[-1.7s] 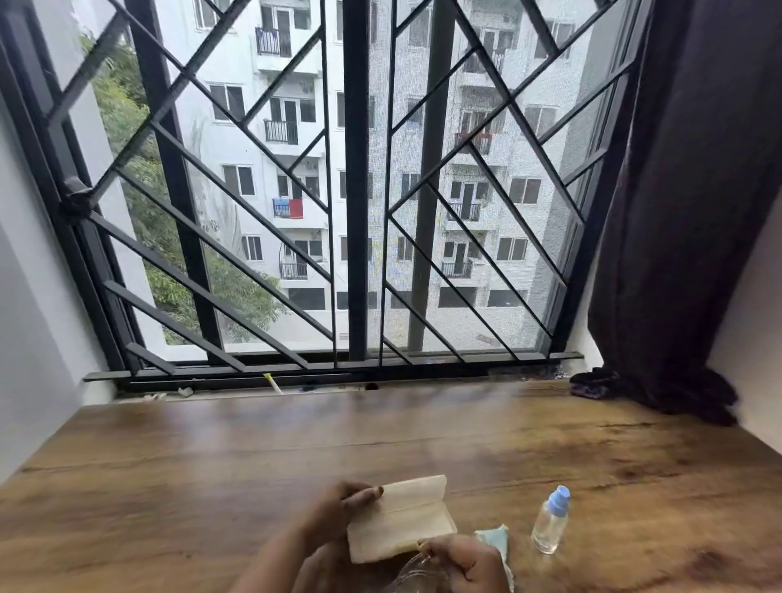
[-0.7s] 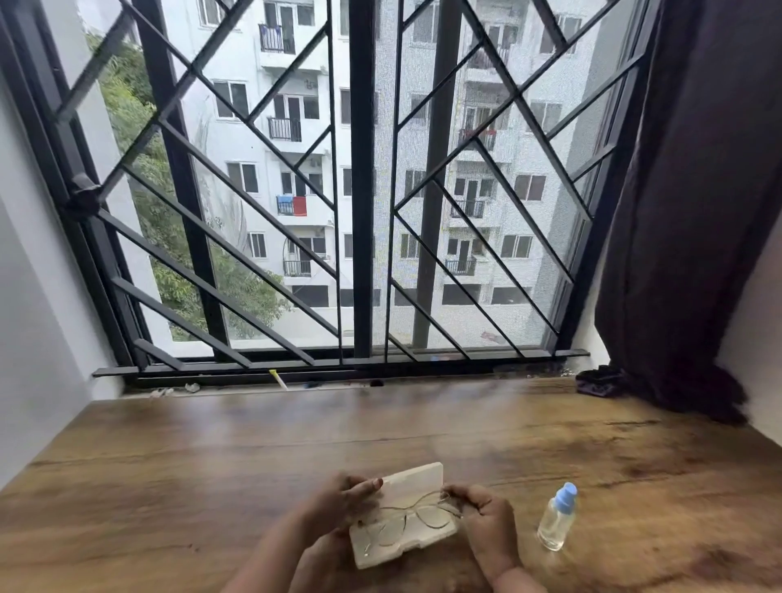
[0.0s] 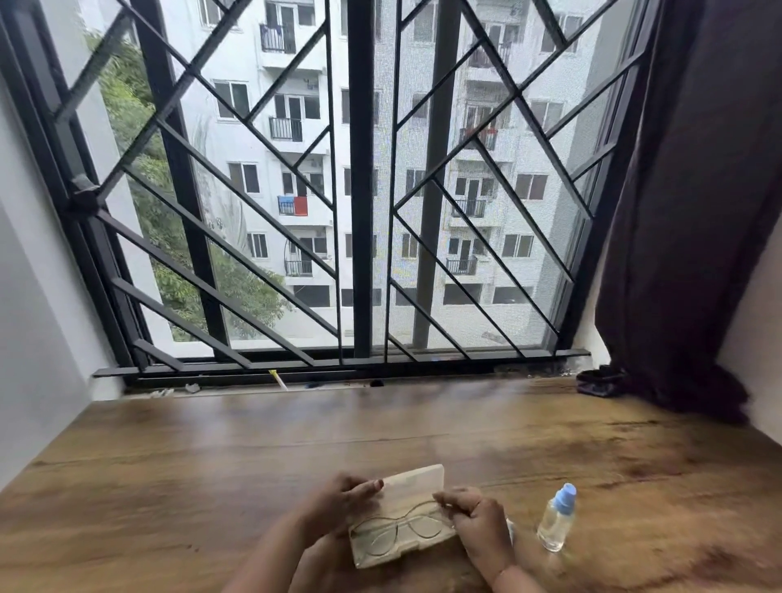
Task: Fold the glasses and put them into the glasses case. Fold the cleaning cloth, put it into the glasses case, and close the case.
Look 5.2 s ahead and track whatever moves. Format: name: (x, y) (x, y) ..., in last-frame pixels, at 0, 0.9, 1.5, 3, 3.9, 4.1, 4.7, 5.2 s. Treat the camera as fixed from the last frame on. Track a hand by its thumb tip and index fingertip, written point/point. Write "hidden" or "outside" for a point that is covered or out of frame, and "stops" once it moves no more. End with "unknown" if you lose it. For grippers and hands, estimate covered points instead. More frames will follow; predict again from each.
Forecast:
cream glasses case: (401, 516) (402, 517) (400, 515) (248, 498) (249, 485) stops
light green cleaning cloth: (510, 529) (510, 529) (510, 529) (500, 565) (506, 421) (493, 406) (475, 363) (489, 364)
left hand: (379, 485)/(379, 506) (385, 488)/(380, 509) (383, 541)/(398, 505) (277, 521)/(251, 515) (446, 392)/(460, 396) (440, 372)/(459, 381) (430, 344)/(444, 355) (417, 371)/(433, 356)
right hand: (446, 511)/(434, 500) (447, 495)/(443, 459) (444, 533)/(425, 492) (484, 529)/(494, 500) (462, 392)/(464, 382) (468, 372)/(464, 367) (452, 371)/(452, 372) (475, 379)/(470, 363)

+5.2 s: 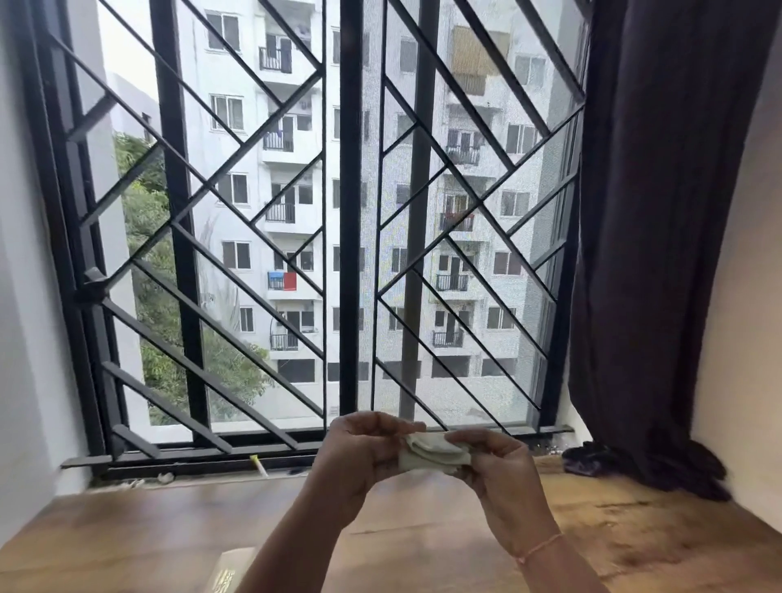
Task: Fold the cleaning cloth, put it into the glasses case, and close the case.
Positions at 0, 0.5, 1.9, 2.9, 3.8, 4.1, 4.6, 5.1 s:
cream glasses case: (231, 573) (231, 573) outside outside outside outside outside outside
light green cleaning cloth: (434, 452) (434, 457) (402, 529) outside (413, 592) (412, 577) (412, 549) outside
left hand: (398, 454)/(413, 439) (393, 456)/(413, 448) outside outside/(371, 584) outside/(312, 548) outside/(311, 546) outside/(309, 553) outside/(306, 547)
right hand: (454, 461)/(447, 445) (461, 465)/(449, 454) (401, 539)/(404, 521) outside outside (399, 587)/(418, 591) (401, 555)/(414, 558) outside

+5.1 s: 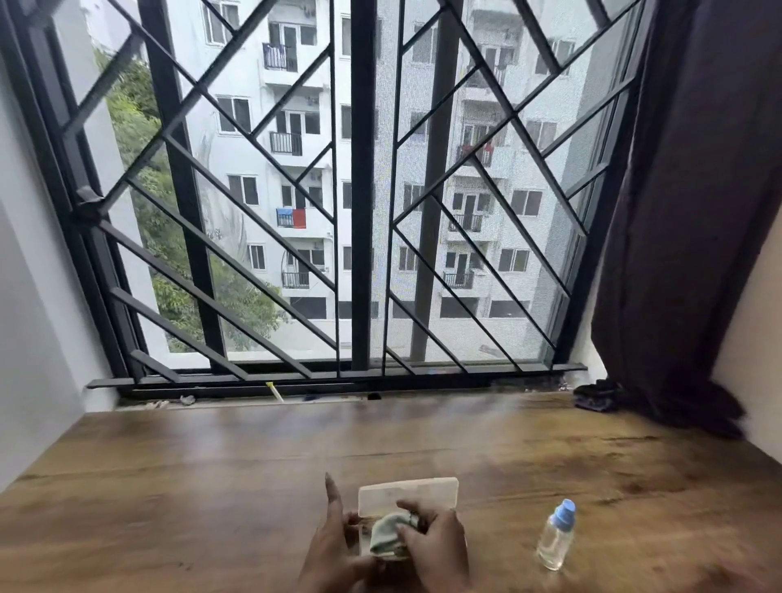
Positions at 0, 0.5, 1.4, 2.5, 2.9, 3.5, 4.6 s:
cream glasses case: (406, 509) (405, 513) (401, 526) (408, 528) (406, 528) (408, 526) (328, 525)
left hand: (384, 560)/(322, 465) (392, 557)/(324, 466) (385, 564)/(358, 480) (388, 565)/(392, 520) (396, 563)/(373, 529) (394, 553)/(385, 529) (332, 562)/(305, 526)
right hand: (396, 531)/(390, 508) (401, 582)/(402, 535) (425, 516)/(413, 490) (429, 510)/(438, 517) (434, 534)/(434, 527) (437, 524)/(442, 520) (337, 496)/(358, 493)

